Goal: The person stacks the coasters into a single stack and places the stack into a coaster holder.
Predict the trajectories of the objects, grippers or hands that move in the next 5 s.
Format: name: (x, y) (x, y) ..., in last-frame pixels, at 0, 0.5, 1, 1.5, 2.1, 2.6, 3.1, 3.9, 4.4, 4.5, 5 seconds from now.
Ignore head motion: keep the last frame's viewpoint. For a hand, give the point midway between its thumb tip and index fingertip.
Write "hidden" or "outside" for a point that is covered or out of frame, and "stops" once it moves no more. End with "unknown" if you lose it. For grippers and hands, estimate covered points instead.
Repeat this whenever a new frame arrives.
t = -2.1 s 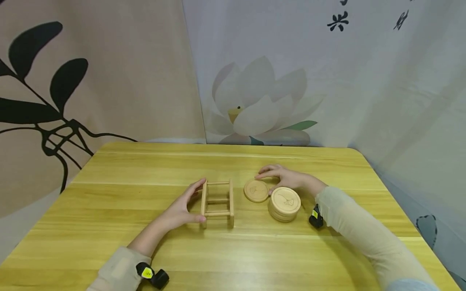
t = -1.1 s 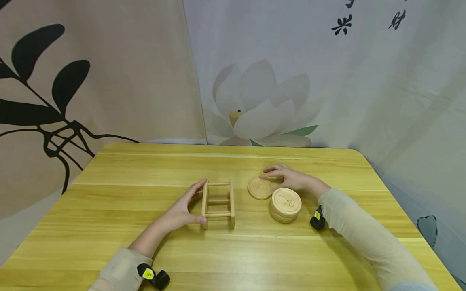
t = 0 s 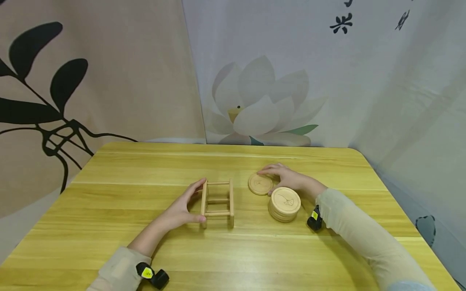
round wooden coaster: (260, 184) (259, 185) (261, 184) (264, 181) (273, 173) (281, 173) (286, 177) (290, 190) (289, 196) (289, 197) (289, 199)
right hand: (258, 183) (258, 183) (258, 184) (261, 180) (269, 173) (278, 173) (284, 177) (287, 190) (286, 195) stops

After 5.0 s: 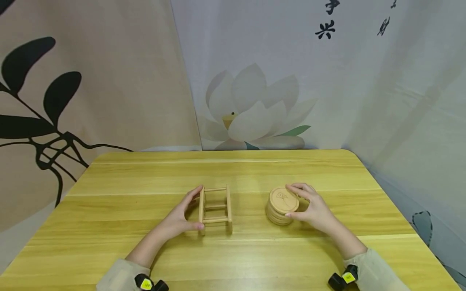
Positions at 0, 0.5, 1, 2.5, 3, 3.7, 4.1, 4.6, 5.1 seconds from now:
left hand: (199, 204) (199, 204) (200, 204) (214, 196) (240, 196) (269, 204) (270, 201) (272, 201) (275, 201)
right hand: (281, 200) (281, 202) (281, 202) (291, 197) (293, 200) (294, 205) (291, 207) (288, 208) (283, 209)

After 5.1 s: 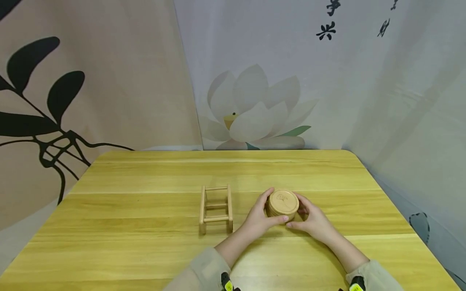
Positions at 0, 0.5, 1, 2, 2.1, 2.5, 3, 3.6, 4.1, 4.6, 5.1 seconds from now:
round wooden coaster: (284, 201) (284, 201) (284, 201) (283, 201) (283, 201) (283, 200) (282, 200) (282, 199) (281, 197) (280, 194) (277, 191)
stack of round wooden coasters: (282, 209) (283, 208) (282, 208) (282, 208) (282, 208) (282, 207) (282, 207) (282, 206) (283, 204) (285, 202) (284, 198)
left hand: (275, 200) (276, 199) (277, 199) (276, 199) (276, 198) (275, 197) (275, 197) (274, 196) (274, 195) (272, 192) (270, 189)
right hand: (284, 209) (281, 209) (281, 210) (281, 211) (281, 210) (281, 209) (282, 207) (283, 206) (284, 204) (286, 201) (286, 197)

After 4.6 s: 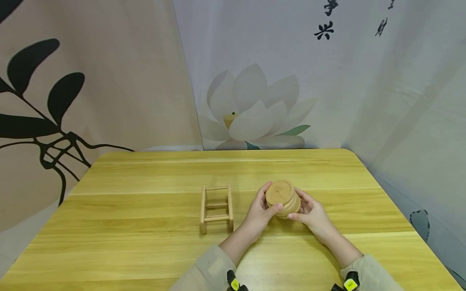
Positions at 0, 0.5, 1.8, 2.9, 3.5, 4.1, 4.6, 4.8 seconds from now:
round wooden coaster: (280, 193) (277, 190) (276, 190) (278, 193) (278, 199) (277, 200) stops
left hand: (272, 192) (270, 189) (269, 190) (273, 191) (276, 197) (277, 198) stops
right hand: (286, 201) (285, 196) (284, 191) (286, 193) (287, 196) (286, 199) stops

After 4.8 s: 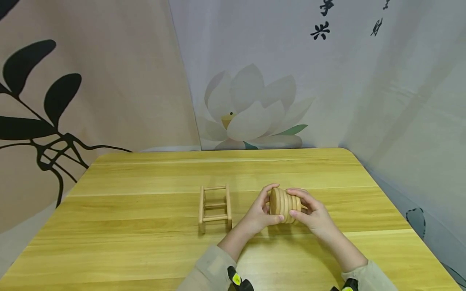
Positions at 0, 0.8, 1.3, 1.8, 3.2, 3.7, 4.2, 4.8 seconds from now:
round wooden coaster: (275, 203) (272, 209) (265, 210) (257, 206) (220, 195) (210, 193) (205, 192) (203, 193)
stack of round wooden coasters: (288, 206) (285, 210) (278, 212) (271, 208) (234, 196) (224, 194) (219, 193) (217, 194)
left hand: (277, 200) (275, 206) (268, 208) (261, 205) (222, 194) (214, 191) (208, 191) (206, 191)
right hand: (283, 200) (280, 205) (274, 208) (266, 204) (226, 193) (217, 190) (212, 189) (210, 189)

